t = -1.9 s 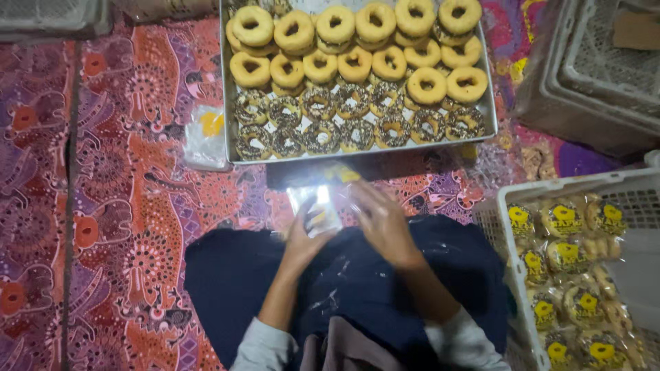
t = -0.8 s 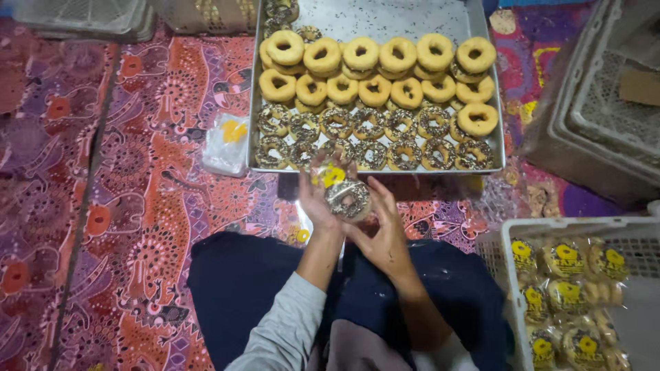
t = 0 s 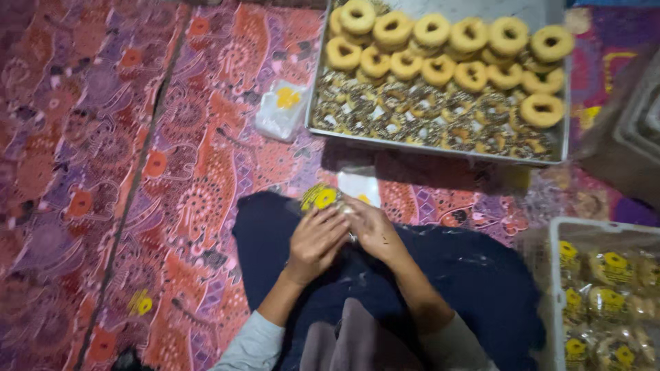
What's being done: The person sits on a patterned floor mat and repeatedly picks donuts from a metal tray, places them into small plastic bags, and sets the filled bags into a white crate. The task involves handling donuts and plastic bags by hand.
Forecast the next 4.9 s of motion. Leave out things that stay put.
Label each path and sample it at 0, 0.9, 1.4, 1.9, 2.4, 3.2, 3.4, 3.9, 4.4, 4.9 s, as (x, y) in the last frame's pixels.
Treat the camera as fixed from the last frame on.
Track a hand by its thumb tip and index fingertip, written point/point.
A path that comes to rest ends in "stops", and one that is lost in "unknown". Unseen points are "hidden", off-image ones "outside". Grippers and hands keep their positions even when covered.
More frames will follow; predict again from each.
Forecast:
chocolate sprinkle donut: (326, 209) (290, 249) (297, 244) (298, 234) (295, 236) (424, 198) (438, 199) stops
clear plastic bag with yellow logo: (323, 203) (290, 244) (297, 240) (296, 233) (295, 236) (424, 198) (438, 199) stops
clear plastic bag with yellow logo: hidden (367, 190) (367, 190) (367, 190) (367, 190) (367, 190) (371, 190) (369, 190) (375, 196) (393, 196)
left hand: (348, 240)/(345, 221) (275, 227)/(282, 224) (291, 230)/(291, 221) (281, 235)/(270, 219) (275, 229)/(280, 231) (373, 227)/(372, 216) (374, 222)/(370, 216) (366, 218)/(364, 208) (370, 188)/(373, 182) (389, 194)/(387, 181)
right hand: (346, 220)/(338, 199) (300, 247)/(302, 219) (295, 232)/(283, 217) (305, 251)/(301, 225) (313, 218)/(306, 215) (430, 190)/(441, 181) (406, 196)/(406, 184) (379, 213)/(379, 201) (402, 206)/(406, 195) (406, 199)/(402, 190)

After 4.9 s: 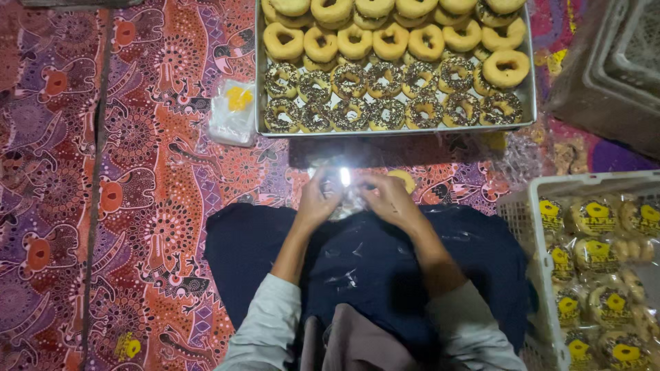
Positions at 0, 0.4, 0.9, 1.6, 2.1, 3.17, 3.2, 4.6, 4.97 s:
chocolate sprinkle donut: (506, 68) (506, 68) (506, 68) (506, 68) (484, 73) (362, 137) (357, 137) (269, 253) (270, 268)
clear plastic bag with yellow logo: (344, 192) (359, 186) (350, 195) (439, 134) (388, 104) (356, 125) (351, 128) (241, 254) (251, 272)
left hand: (343, 188)/(338, 175) (369, 205)/(354, 180) (354, 191)/(352, 185) (435, 179)/(430, 154) (352, 84)/(363, 83) (374, 170)/(348, 147) (368, 170)/(350, 150) (239, 261)/(234, 249) (231, 252)/(241, 248)
right hand: (359, 190)/(354, 182) (375, 173)/(370, 165) (371, 195)/(365, 186) (423, 164)/(429, 135) (480, 72)/(511, 34) (371, 157)/(382, 121) (370, 161)/(379, 125) (272, 268)/(263, 241) (268, 241)/(258, 242)

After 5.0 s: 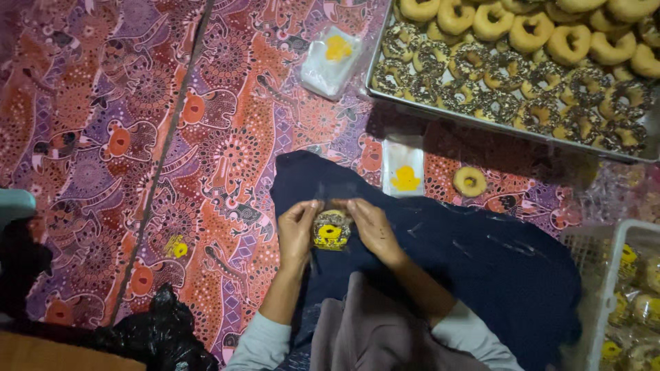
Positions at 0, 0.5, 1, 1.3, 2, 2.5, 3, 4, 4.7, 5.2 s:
chocolate sprinkle donut: (469, 181) (469, 181) (465, 199) (472, 191) hidden hidden hidden hidden hidden hidden
chocolate sprinkle donut: (331, 228) (382, 190) (473, 190) (500, 183) hidden hidden hidden hidden hidden hidden
chocolate sprinkle donut: (467, 62) (467, 62) (467, 62) (467, 62) (467, 62) (467, 62) (467, 62) (466, 71) (386, 116) (361, 149)
clear plastic bag with yellow logo: (469, 181) (469, 181) (465, 199) (472, 191) hidden hidden hidden hidden hidden hidden
clear plastic bag with yellow logo: (331, 225) (374, 192) (464, 193) (475, 187) hidden hidden hidden hidden hidden hidden
clear plastic bag with yellow logo: (403, 168) (403, 168) (403, 168) (403, 168) (403, 168) (403, 173) (425, 170) (362, 123) (390, 114) (348, 189)
left hand: (310, 200)/(318, 200) (369, 201)/(367, 206) (462, 190)/(461, 194) (481, 192)/(474, 173) (385, 156)/(383, 145) (404, 175)/(403, 165) (403, 156)/(398, 140) (336, 111)/(349, 112) (384, 129)/(403, 115) (345, 198)/(347, 190)
right hand: (350, 202)/(337, 200) (393, 199)/(398, 191) (463, 188)/(470, 176) (504, 190)/(491, 187) unknown

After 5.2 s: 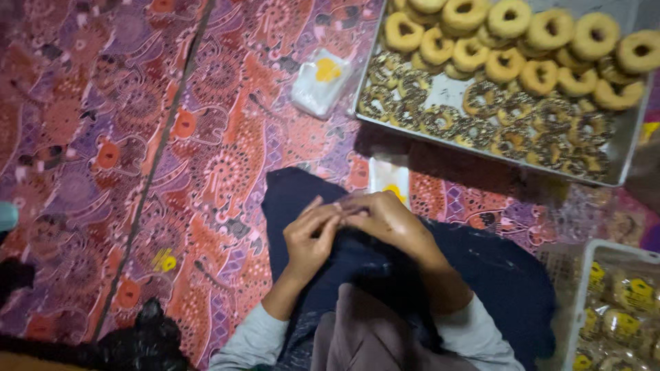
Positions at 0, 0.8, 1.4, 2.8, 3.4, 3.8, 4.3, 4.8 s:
chocolate sprinkle donut: (352, 173) (314, 227) (323, 255) (425, 207) stops
clear plastic bag with yellow logo: (340, 209) (315, 223) (322, 249) (425, 207) stops
clear plastic bag with yellow logo: (390, 180) (390, 180) (390, 180) (394, 191) (409, 176) (414, 176) (416, 184) (426, 152)
left hand: (336, 216)/(338, 209) (297, 219)/(301, 211) (295, 224)/(302, 222) (379, 187)/(381, 184) (386, 168)/(385, 160) (391, 179)/(395, 176) (398, 185)/(399, 180) (407, 181)/(394, 155)
right hand: (348, 221)/(346, 209) (356, 198)/(355, 193) (331, 217)/(322, 220) (425, 192)/(437, 184) (407, 188)/(411, 175) (407, 197)/(416, 168) (422, 183)/(417, 177) (414, 189)/(418, 165)

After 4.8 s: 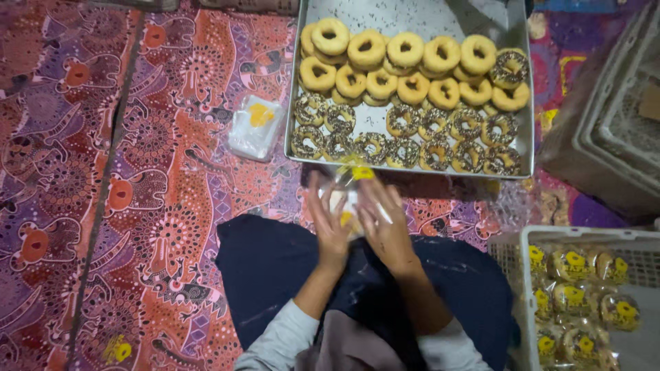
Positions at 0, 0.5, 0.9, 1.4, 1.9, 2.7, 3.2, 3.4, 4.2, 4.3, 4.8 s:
chocolate sprinkle donut: (403, 121) (398, 120) (352, 193) (315, 179) (286, 227) (267, 281) (268, 287) (267, 287) (265, 288) (255, 289) (269, 283)
clear plastic bag with yellow logo: (355, 185) (297, 167) (294, 168) (311, 173) (281, 224) (262, 278) (261, 279) (257, 278) (259, 285) (248, 287) (264, 280)
left hand: (349, 210)/(331, 187) (273, 160)/(285, 153) (266, 168)/(287, 154) (328, 208)/(297, 188) (311, 262)/(299, 242) (258, 271)/(262, 263) (255, 268)/(254, 258) (255, 274)/(255, 264) (241, 279)/(242, 269) (236, 276)/(238, 265) (241, 267)/(249, 263)
right hand: (359, 214)/(358, 191) (386, 135)/(418, 112) (354, 207)/(364, 172) (313, 199)/(331, 167) (302, 236)/(294, 207) (263, 255)/(250, 238) (267, 276)/(256, 264) (272, 254)/(260, 237) (308, 217)/(305, 207) (309, 244)/(305, 227) (280, 253)/(268, 254)

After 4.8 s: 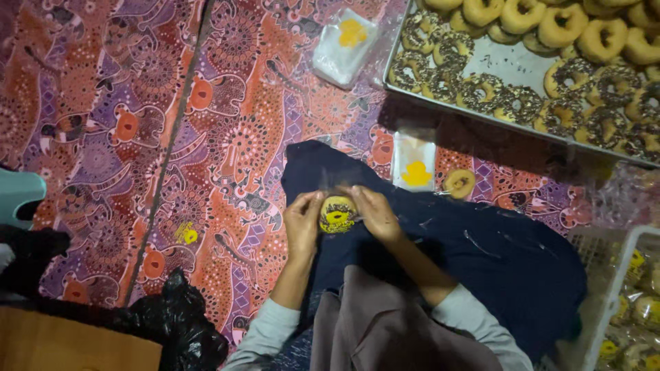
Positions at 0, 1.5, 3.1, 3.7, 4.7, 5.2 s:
chocolate sprinkle donut: (337, 214) (454, 191) hidden hidden hidden hidden
chocolate sprinkle donut: (568, 79) (568, 79) (568, 79) (568, 79) (557, 88) (414, 161)
clear plastic bag with yellow logo: (337, 209) (454, 191) hidden hidden hidden hidden
clear plastic bag with yellow logo: (415, 162) (415, 162) (424, 177) (452, 172) (387, 120) (404, 145)
left hand: (316, 192)/(323, 191) (447, 188)/(431, 179) (420, 176)/(423, 169) (433, 159)/(436, 144) (360, 105)/(378, 105) (363, 122)/(388, 111)
right hand: (354, 190)/(340, 188) (460, 185)/(472, 178) outside (463, 189)/(469, 172) (531, 98)/(588, 78) (411, 181)/(430, 152)

